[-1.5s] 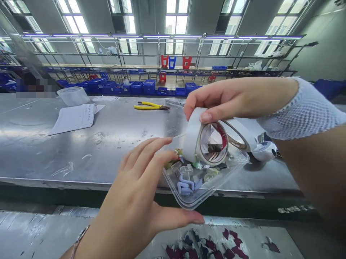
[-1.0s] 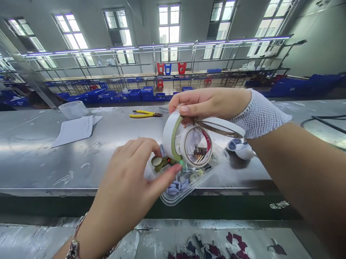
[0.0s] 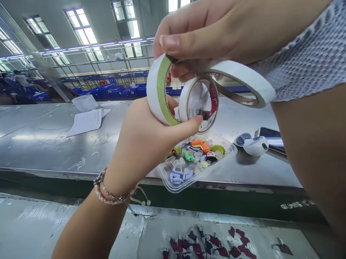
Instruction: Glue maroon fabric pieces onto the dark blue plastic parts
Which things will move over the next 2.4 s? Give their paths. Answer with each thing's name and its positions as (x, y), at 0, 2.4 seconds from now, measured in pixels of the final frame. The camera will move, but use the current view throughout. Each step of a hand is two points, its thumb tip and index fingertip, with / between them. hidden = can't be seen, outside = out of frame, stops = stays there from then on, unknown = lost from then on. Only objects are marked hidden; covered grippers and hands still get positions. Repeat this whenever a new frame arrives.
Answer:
bunch of white tape rolls: (197, 94) (189, 136)
left hand: (203, 115)/(181, 130) (190, 168)/(159, 126)
right hand: (158, 51)/(162, 73) (326, 241)/(281, 221)

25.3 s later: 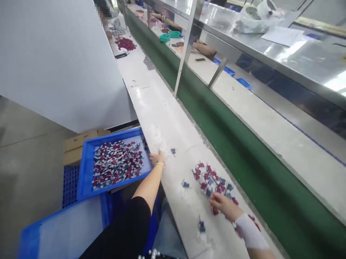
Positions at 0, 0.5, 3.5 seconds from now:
left hand: (161, 153)/(156, 153) (157, 154)/(154, 156) (195, 202)/(205, 201)
right hand: (206, 202)/(209, 205) (223, 199)/(225, 207) (223, 247)/(226, 239)

